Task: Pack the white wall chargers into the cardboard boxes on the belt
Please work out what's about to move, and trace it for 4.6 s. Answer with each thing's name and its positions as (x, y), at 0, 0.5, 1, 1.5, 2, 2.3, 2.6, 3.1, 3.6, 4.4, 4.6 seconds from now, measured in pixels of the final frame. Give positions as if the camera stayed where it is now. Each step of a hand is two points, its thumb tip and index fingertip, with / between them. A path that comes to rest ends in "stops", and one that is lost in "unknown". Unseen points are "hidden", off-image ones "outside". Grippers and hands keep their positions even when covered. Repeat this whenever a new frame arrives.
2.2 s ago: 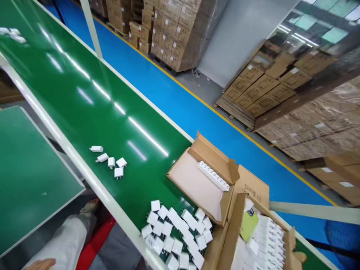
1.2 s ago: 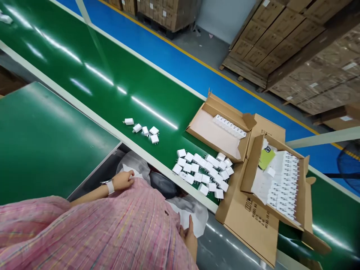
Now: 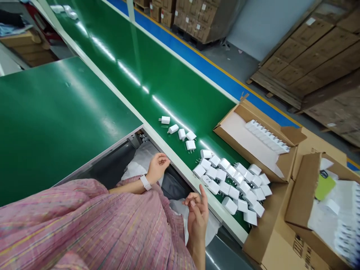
left hand: (172, 161)/(168, 158) (163, 151)/(159, 147) (163, 151)/(158, 143) (157, 143)/(169, 154) (173, 153)/(199, 173) (182, 166)/(199, 176) (183, 164)/(201, 175) (179, 154)/(203, 173) (191, 176)/(202, 168) (184, 159)/(205, 174) (180, 153)/(204, 175)
right hand: (193, 201)/(202, 184) (199, 200)/(204, 185) (201, 199)/(208, 184) (201, 195)/(206, 185) (193, 177)/(189, 170) (191, 175)/(187, 176) (193, 176)/(189, 177) (198, 178)/(194, 176) (196, 176)/(192, 173) (200, 175)/(198, 178) (203, 176)/(200, 181)

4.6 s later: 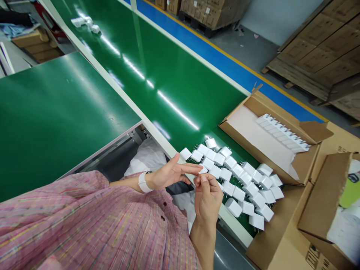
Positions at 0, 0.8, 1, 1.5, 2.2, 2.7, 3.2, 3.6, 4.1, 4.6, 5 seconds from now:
white wall charger: (202, 170) (202, 170) (202, 170) (202, 170) (202, 170) (202, 171) (203, 171) (198, 164) (193, 155) (192, 157) (191, 159)
white wall charger: (197, 156) (197, 156) (197, 156) (197, 156) (197, 156) (197, 156) (197, 155) (193, 150) (188, 153) stops
white wall charger: (203, 150) (203, 150) (203, 150) (203, 150) (203, 150) (203, 150) (203, 150) (203, 150) (203, 150) (204, 150) (183, 130)
white wall charger: (208, 180) (208, 180) (208, 180) (208, 180) (211, 179) (189, 153) (189, 150) (189, 149) hidden hidden hidden
left hand: (178, 151)/(204, 175) (186, 158)/(198, 171) (201, 185)/(201, 181) (191, 170)/(179, 180) (186, 157)/(193, 149) (186, 160)/(193, 143) (192, 162)/(194, 155) (191, 157)/(195, 150) (187, 161)/(196, 147) (202, 157)/(204, 153) (186, 138)/(188, 135)
right hand: (203, 176)/(200, 181) (203, 181)/(200, 181) (201, 183)/(201, 182) (196, 188)/(196, 187) (208, 182)/(211, 175) (195, 166)/(201, 160) (201, 171)/(204, 169) (199, 165)/(199, 161) (188, 161)/(192, 149) (188, 158)/(193, 151) (187, 159)/(190, 154)

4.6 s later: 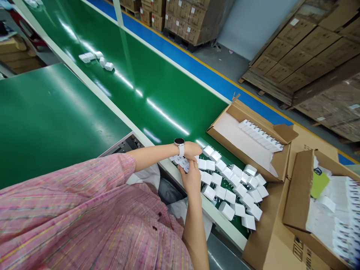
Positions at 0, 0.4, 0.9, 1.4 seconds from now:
white wall charger: (196, 157) (174, 139) hidden hidden
left hand: (195, 164)/(196, 159) (178, 146)/(180, 143) (179, 170)/(185, 159) unknown
right hand: (181, 166)/(185, 159) (180, 168)/(184, 162) (184, 171)/(189, 160) (194, 183)/(205, 176)

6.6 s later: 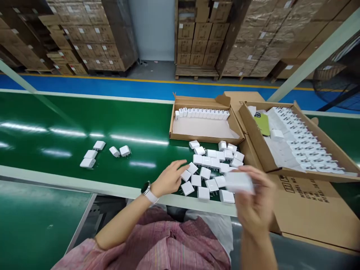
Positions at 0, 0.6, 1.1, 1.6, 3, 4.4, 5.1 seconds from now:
white wall charger: (238, 182) (171, 174) (167, 171) (169, 172) (185, 164) (227, 120) (227, 120)
white wall charger: (185, 175) (168, 174) (167, 171) (170, 171) (190, 157) (222, 120) (222, 120)
white wall charger: (125, 151) (125, 151) (138, 155) (152, 173) (180, 147) (218, 119) (218, 119)
white wall charger: (115, 151) (115, 151) (129, 156) (146, 175) (180, 140) (213, 119) (213, 119)
left hand: (182, 179)/(191, 170) (161, 179)/(170, 169) (149, 157)/(148, 157) (163, 162)/(165, 169) (136, 169)/(131, 162) (136, 174)/(134, 165) (137, 173)/(134, 164)
right hand: (226, 187)/(229, 173) (172, 181)/(167, 171) (167, 176)/(165, 170) (166, 176)/(166, 169) (192, 143)/(184, 152) (183, 124)/(183, 120) (185, 122)/(179, 120)

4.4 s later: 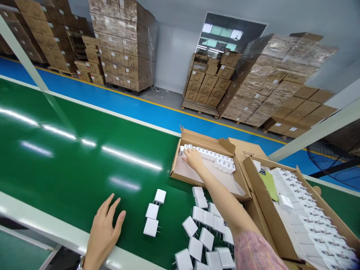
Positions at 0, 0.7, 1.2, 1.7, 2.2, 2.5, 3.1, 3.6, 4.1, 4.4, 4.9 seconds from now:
white wall charger: (160, 197) (160, 197) (182, 209) (197, 227) outside (176, 265) (171, 244) (174, 252) (168, 247) (162, 236) (157, 237)
white wall charger: (151, 227) (151, 227) (177, 244) (166, 242) (157, 240) (153, 239) (163, 243) (165, 252) (158, 241) (154, 235) (151, 234)
white wall charger: (152, 211) (152, 211) (152, 211) (152, 211) (152, 211) (152, 211) (178, 228) (184, 259) (174, 252) (170, 241) (177, 235)
white wall charger: hidden hidden hidden hidden (195, 245) (195, 245) (191, 224) outside outside (178, 245) (184, 234)
left hand: (121, 214)/(121, 200) (122, 215)/(122, 199) (168, 246)/(186, 233) (177, 258)/(191, 245) (180, 266)/(184, 255) (153, 247)/(161, 232) (171, 225)/(181, 222) outside/(176, 242) (170, 266)/(175, 246) (155, 256)/(165, 219) (130, 233)/(133, 213)
right hand: (185, 159)/(186, 154) (188, 158)/(182, 153) (193, 209)/(180, 203) (193, 218)/(201, 207) outside/(204, 263) outside/(171, 247) (185, 245)/(174, 232) outside/(212, 258) outside/(188, 254) (163, 253)/(171, 230) (148, 245)/(155, 233)

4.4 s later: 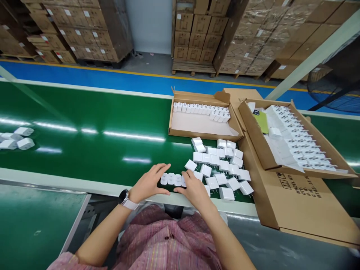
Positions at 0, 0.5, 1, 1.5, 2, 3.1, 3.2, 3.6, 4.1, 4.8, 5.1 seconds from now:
white wall charger: (171, 178) (167, 180) (176, 182) (191, 167) (202, 111) (200, 115) stops
white wall charger: (164, 179) (162, 179) (170, 180) (189, 175) (198, 111) (195, 114) stops
white wall charger: (178, 180) (183, 174) (188, 167) (194, 160) hidden (204, 115) stops
white wall charger: (184, 181) (188, 172) (191, 163) (196, 152) hidden (209, 115) stops
white wall charger: (191, 166) (191, 166) (191, 166) (191, 166) (191, 166) (191, 166) (191, 166) (191, 166) (186, 163) (175, 165) (168, 161)
white wall charger: (197, 143) (197, 143) (197, 143) (197, 143) (197, 143) (197, 143) (197, 143) (197, 143) (198, 145) (178, 163) (171, 159)
white wall charger: hidden hidden hidden hidden hidden (221, 143) (221, 143) (221, 143) (221, 143) (208, 144) (210, 145)
left hand: (168, 191)/(171, 167) (144, 180)/(143, 167) (170, 188)/(172, 169) (142, 178)/(141, 167) (142, 180)/(143, 174) (143, 180)/(143, 175) (143, 180)/(144, 175) (151, 179)/(152, 168) (187, 169)/(188, 163) (183, 169)/(182, 159) (176, 165)/(174, 153)
right hand: (175, 189)/(177, 174) (161, 186)/(165, 178) (173, 190)/(170, 175) (200, 156)/(185, 161) (196, 114)/(201, 110) (221, 122)/(224, 118) unknown

